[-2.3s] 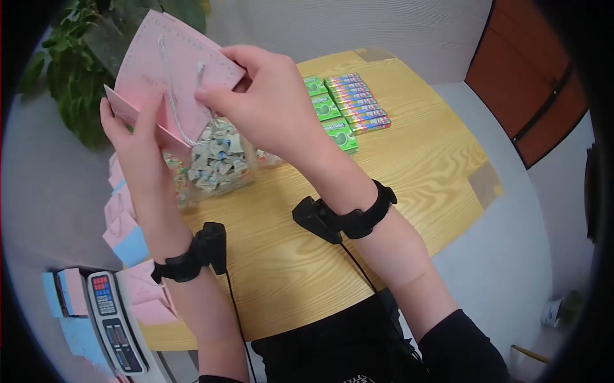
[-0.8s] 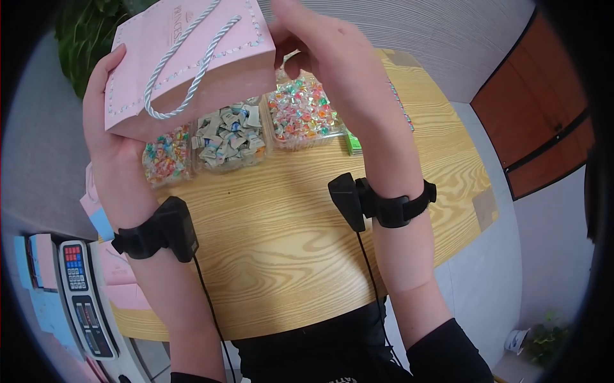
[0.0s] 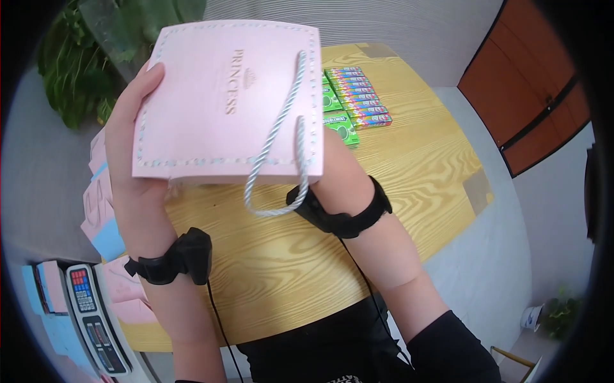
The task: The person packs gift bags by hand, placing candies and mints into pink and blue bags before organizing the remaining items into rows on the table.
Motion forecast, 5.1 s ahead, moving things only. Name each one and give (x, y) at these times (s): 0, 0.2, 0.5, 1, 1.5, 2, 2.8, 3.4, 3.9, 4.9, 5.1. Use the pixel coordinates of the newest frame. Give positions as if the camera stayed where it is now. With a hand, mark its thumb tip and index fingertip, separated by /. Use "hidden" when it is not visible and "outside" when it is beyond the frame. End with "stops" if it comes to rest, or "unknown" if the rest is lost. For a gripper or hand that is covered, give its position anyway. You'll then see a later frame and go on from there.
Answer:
pink gift bag: (230, 103) (225, 105) (202, 154) (207, 206) (238, 231) (238, 222) (237, 218) (235, 210) (227, 213) (236, 209) (236, 207)
handful of colorful wrapped candies: hidden hidden hidden hidden hidden hidden (267, 105) (260, 67) hidden hidden hidden
left hand: (152, 69)/(177, 58) (140, 75)/(172, 66) (130, 155)/(155, 137) (150, 214)/(176, 198) (181, 236)/(197, 209) (182, 231)/(199, 202) (181, 227)/(200, 201) (179, 224)/(200, 204) (179, 216)/(199, 196) stops
right hand: (205, 144)/(190, 108) (211, 153)/(197, 115) (208, 197)/(193, 153) (255, 111)/(240, 94) (261, 134)/(258, 96) (262, 128)/(259, 103) (263, 109)/(262, 98) (246, 80)/(252, 71) (236, 201)/(226, 190) (237, 163)/(216, 148) (254, 113)/(261, 81)

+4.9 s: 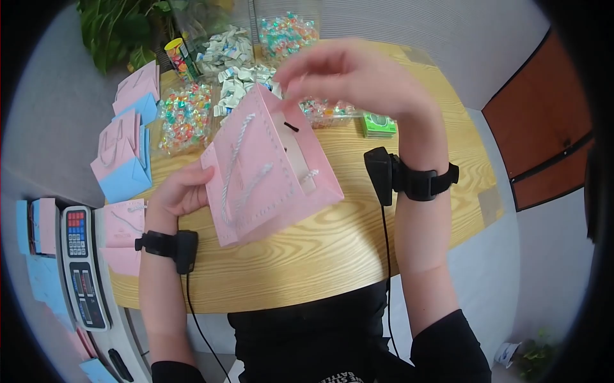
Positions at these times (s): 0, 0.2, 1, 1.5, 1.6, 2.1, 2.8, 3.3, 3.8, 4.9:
handful of colorful wrapped candies: hidden hidden hidden (319, 69) (321, 67) (308, 63) hidden hidden hidden hidden
right hand: (299, 114)/(275, 97) (305, 82)/(316, 55) (311, 89)/(310, 79) (319, 72)/(320, 66) (321, 70)/(319, 66) (301, 65)/(297, 68) (274, 161)/(258, 155) (288, 140)/(277, 132) (292, 97)/(292, 80) (311, 74)/(315, 69)

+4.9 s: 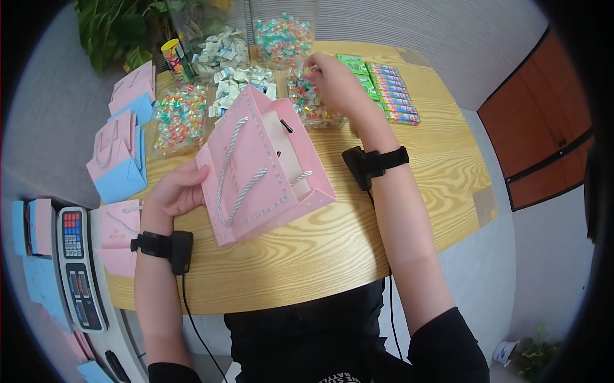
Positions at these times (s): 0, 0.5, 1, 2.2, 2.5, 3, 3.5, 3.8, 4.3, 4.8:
handful of colorful wrapped candies: (311, 70) (318, 65) hidden (286, 66) (271, 126) hidden hidden hidden hidden hidden
handful of colorful wrapped candies: hidden hidden hidden hidden hidden hidden hidden hidden (316, 84) (325, 69)
right hand: (306, 76)/(310, 71) (312, 68)/(317, 62) (295, 98)/(306, 84) (281, 70)/(283, 70) (255, 141)/(256, 138) (268, 109)/(257, 103) (294, 114)/(304, 80) (298, 108)/(297, 82) (313, 90)/(313, 88) (318, 72)/(320, 72)

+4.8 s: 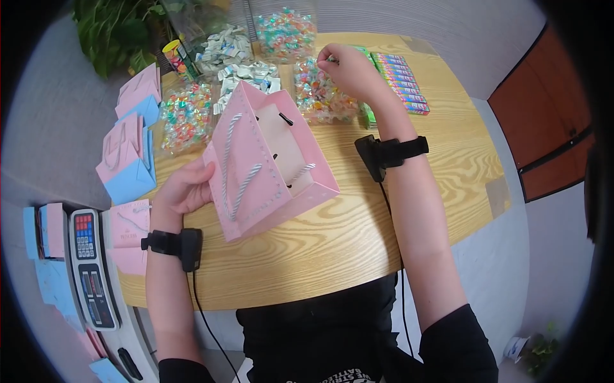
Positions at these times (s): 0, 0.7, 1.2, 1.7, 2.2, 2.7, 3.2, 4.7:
handful of colorful wrapped candies: (329, 60) (262, 75) hidden hidden hidden hidden hidden hidden
handful of colorful wrapped candies: hidden hidden hidden hidden (306, 78) (314, 65) (324, 64) (266, 124)
right hand: (321, 64)/(324, 64) (245, 86)/(248, 90) (262, 127)/(252, 128) (303, 89)/(299, 58) (302, 88)/(305, 74) (311, 69)/(317, 64) (314, 67)/(321, 60) (247, 133)/(235, 122)

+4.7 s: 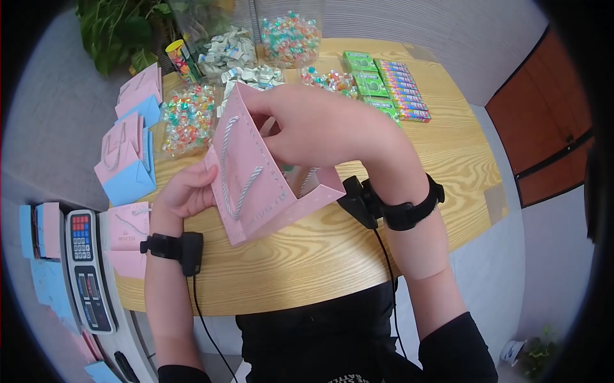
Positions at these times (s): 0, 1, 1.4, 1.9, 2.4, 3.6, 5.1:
pink gift bag: (264, 177) (269, 168) stops
handful of colorful wrapped candies: hidden hidden (316, 91) (332, 76) (332, 57) hidden hidden
right hand: (255, 138)/(242, 126) (308, 112)/(316, 85) (315, 103)/(315, 84) (319, 81)/(325, 71) (305, 56)/(313, 58) (314, 83)/(317, 63) (330, 90)/(326, 76)

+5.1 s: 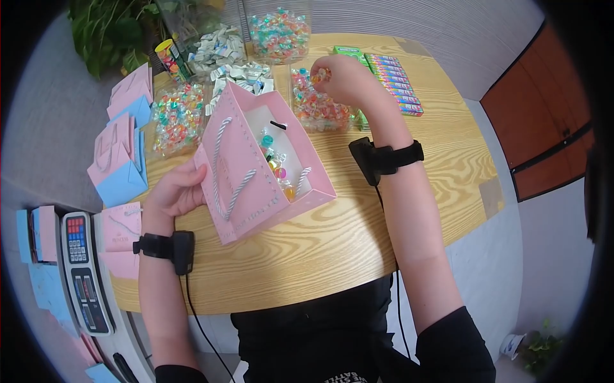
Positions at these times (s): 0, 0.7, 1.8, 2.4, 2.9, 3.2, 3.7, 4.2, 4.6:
pink gift bag: (259, 163) (246, 176) (240, 187) (243, 181) (262, 179) (266, 176) (237, 186) (243, 185) (305, 147)
handful of colorful wrapped candies: (321, 76) (260, 144) hidden hidden hidden hidden hidden hidden hidden
left hand: (199, 167)/(222, 149) (200, 168)/(224, 150) (213, 205)/(197, 139) (217, 226)/(224, 129) (238, 217)/(230, 183) (240, 217)/(218, 197) (220, 176)/(210, 139) (197, 177)/(196, 168) (220, 157)/(227, 85)
right hand: (319, 85)/(315, 72) (272, 166)/(242, 144) (269, 166)/(272, 145) (293, 167)/(268, 104) (277, 127)/(263, 127) (297, 110)/(292, 107) (275, 174)/(251, 125) (286, 149)/(274, 144) (374, 101)/(349, 84)

